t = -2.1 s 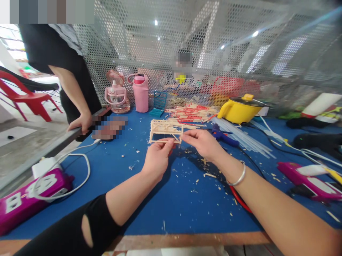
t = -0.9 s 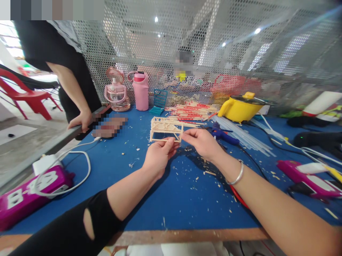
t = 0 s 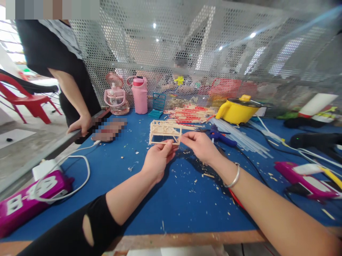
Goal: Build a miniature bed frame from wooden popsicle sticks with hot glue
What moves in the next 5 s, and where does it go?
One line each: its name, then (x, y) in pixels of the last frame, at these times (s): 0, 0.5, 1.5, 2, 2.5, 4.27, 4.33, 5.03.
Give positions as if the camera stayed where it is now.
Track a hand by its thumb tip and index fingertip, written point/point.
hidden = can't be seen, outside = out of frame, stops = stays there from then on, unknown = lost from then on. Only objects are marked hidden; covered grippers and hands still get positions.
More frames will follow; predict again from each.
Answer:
left hand: (174, 139)/(175, 143) (177, 144)/(179, 146) (174, 144)/(176, 145) (174, 145)/(174, 147) (183, 160)/(180, 159) unknown

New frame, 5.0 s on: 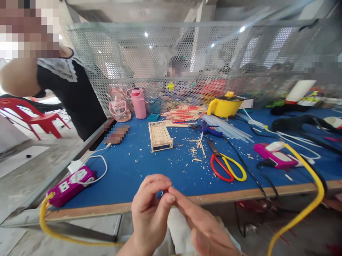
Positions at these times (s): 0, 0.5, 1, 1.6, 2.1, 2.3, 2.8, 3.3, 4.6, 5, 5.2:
scissors with red and yellow handles: (221, 161) (221, 161) (221, 161) (221, 161) (228, 168) (236, 174) (213, 172) (207, 165) hidden (194, 168) (197, 167)
short wooden stick piece: (197, 160) (197, 160) (197, 158) (178, 165) (168, 162) (171, 160) (180, 153) (183, 156) (177, 158) (178, 157) (180, 157)
left hand: (172, 190)/(174, 184) (159, 166)/(154, 160) (175, 192)/(177, 190) (179, 163)/(181, 168) (172, 161)/(172, 169) (171, 159)/(173, 172) (182, 154)/(181, 163) (185, 153)/(186, 163) (177, 160)/(180, 167) (177, 159)/(180, 167) (180, 160)/(183, 167)
right hand: (190, 241)/(170, 192) (189, 194)/(180, 201) (201, 157)/(200, 161) (189, 166)/(192, 168) (234, 172)/(229, 159) (237, 179)/(233, 164) (201, 179)/(202, 176) (197, 172)/(200, 170) unknown

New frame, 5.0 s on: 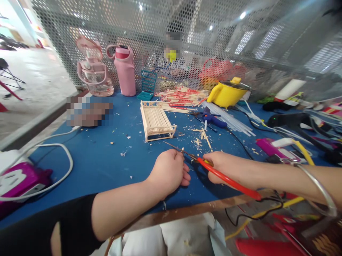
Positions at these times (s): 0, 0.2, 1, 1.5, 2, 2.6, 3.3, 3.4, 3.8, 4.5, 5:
scissors with red and yellow handles: (209, 168) (212, 167) (213, 168) (210, 164) (260, 169) (232, 165) (229, 160) stops
short wooden stick piece: (182, 151) (186, 151) (185, 153) (183, 155) (181, 165) stops
tiny wooden stick offcut: hidden hidden hidden hidden hidden (149, 146) (180, 134) (179, 135) (176, 125) (171, 123) (173, 122)
left hand: (181, 154)/(186, 164) (186, 155)/(190, 164) (188, 157)/(190, 170) (186, 161)/(189, 170) (193, 172)/(179, 176) (149, 147)/(150, 150) (175, 139)/(183, 137) (177, 140)/(184, 137) (163, 138)/(171, 102) (166, 133)/(173, 105) (173, 125)/(174, 95)
right hand: (213, 179)/(213, 174) (214, 176)/(216, 176) (209, 177)/(222, 177) (213, 177)/(215, 176) (245, 159)/(256, 176) (212, 147)/(231, 155) (181, 139)/(176, 142) (181, 138)/(177, 142) (180, 125)/(181, 126) (173, 122)/(174, 126) (173, 120)/(177, 125)

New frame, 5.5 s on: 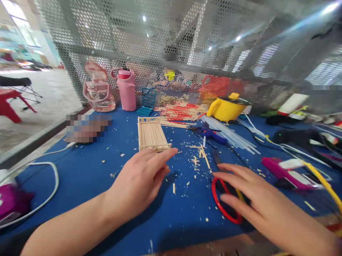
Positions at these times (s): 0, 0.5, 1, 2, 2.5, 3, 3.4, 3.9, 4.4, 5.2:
scissors with red and yellow handles: (227, 186) (225, 174) (229, 176) (217, 174) stops
tiny wooden stick offcut: (167, 155) (168, 171) (170, 172) (170, 153) (165, 142) (165, 141) (165, 143) (165, 146) stops
left hand: (166, 166)/(178, 150) (167, 170)/(176, 153) (170, 172)/(178, 153) (165, 161)/(164, 125) (162, 150)/(167, 117) (162, 146)/(165, 116) (160, 146)/(164, 117) (161, 146)/(163, 118) (164, 147)/(164, 120) (160, 148)/(166, 122)
right hand: (220, 193)/(210, 176) (218, 190)/(215, 173) (234, 185)/(226, 179) (172, 151)/(172, 154) (168, 142)/(167, 144) (168, 141)/(166, 144) (169, 142)/(165, 147) (167, 149)/(165, 147) stops

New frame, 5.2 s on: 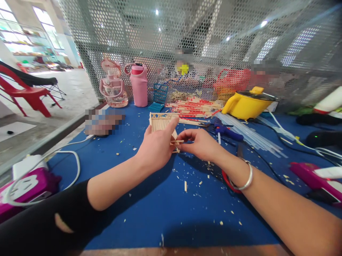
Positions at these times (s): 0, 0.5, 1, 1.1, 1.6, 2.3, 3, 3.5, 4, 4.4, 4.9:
miniature wooden stick bed frame: (164, 131) (164, 131) (163, 131) (164, 131) (165, 133) (167, 132) (167, 132) (169, 130) (178, 122) (166, 121) (168, 126)
tiny wooden stick offcut: (177, 144) (176, 144) (176, 145) (176, 146) (176, 153) hidden hidden hidden hidden hidden hidden
left hand: (172, 144)/(178, 118) (172, 144)/(178, 119) (171, 144)/(177, 119) (170, 145)/(178, 120) (159, 149)/(172, 122) (163, 150)/(171, 128) (168, 169)/(173, 176) (160, 146)/(153, 143) (187, 122)/(181, 133) (174, 121)/(169, 129) (179, 132)/(171, 134)
right hand: (176, 146)/(176, 144) (175, 143)/(175, 144) (179, 146)/(175, 144) (183, 149)/(175, 142) (181, 155)/(177, 155) (173, 158)/(184, 163) (180, 171)/(199, 175) (182, 138)/(183, 142) (206, 115)/(195, 125) (175, 160)/(171, 155) (186, 152)/(187, 155)

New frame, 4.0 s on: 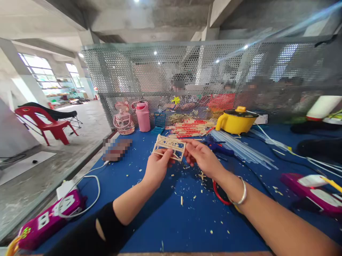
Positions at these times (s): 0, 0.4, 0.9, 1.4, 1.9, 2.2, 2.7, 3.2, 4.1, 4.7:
miniature wooden stick bed frame: (169, 147) (161, 148) (162, 152) (166, 146) (172, 147) (176, 148) (173, 149) (161, 163) stops
left hand: (175, 147)/(173, 155) (165, 148)/(164, 153) (169, 156)/(165, 156) (169, 148)/(165, 143) (172, 137)/(174, 138) (167, 140)/(167, 133) (161, 158)/(162, 155) (157, 175)/(156, 167) (157, 181)/(138, 171) (158, 177)/(155, 174)
right hand: (187, 142)/(184, 148) (172, 177)/(169, 173) (180, 170)/(182, 172) (186, 159)/(179, 153) (186, 153)/(187, 152) (179, 164)/(182, 166) (175, 169)/(176, 170) (170, 176)/(173, 175) (167, 189)/(168, 187) (165, 182)/(168, 180)

